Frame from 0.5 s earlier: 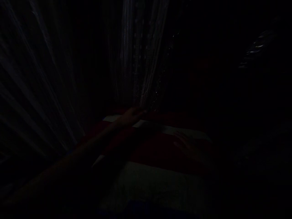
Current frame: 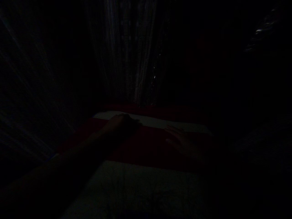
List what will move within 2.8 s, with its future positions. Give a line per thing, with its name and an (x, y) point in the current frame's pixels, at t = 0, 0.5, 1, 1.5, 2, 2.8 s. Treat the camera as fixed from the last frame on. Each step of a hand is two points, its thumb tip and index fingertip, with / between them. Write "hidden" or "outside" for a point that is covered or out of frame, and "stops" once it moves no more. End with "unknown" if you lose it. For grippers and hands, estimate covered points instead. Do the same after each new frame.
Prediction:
right hand: (165, 140)/(163, 130) (168, 139)/(165, 129) (161, 145)/(159, 130) (156, 150)/(153, 133) (157, 148)/(155, 132) (163, 141)/(160, 130)

